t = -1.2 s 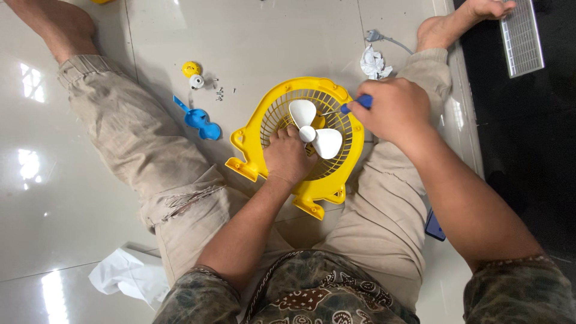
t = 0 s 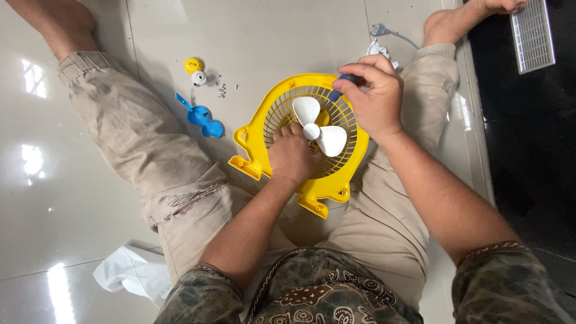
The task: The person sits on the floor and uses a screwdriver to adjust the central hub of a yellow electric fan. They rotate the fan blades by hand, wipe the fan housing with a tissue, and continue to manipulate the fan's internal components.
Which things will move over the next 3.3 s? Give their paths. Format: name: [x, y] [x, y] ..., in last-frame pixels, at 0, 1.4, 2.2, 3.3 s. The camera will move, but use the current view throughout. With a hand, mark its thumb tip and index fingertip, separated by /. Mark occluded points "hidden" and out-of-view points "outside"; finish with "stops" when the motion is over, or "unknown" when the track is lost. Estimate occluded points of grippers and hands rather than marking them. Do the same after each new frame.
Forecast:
blue-handled screwdriver: [339, 90] [343, 89] [345, 89] [353, 93]
left hand: [319, 152]/[293, 130] [321, 152]/[294, 132] [321, 154]/[294, 132] [315, 170]/[288, 145]
right hand: [338, 83]/[343, 64] [351, 86]/[359, 70] [352, 89]/[360, 72] [355, 90]/[370, 74]

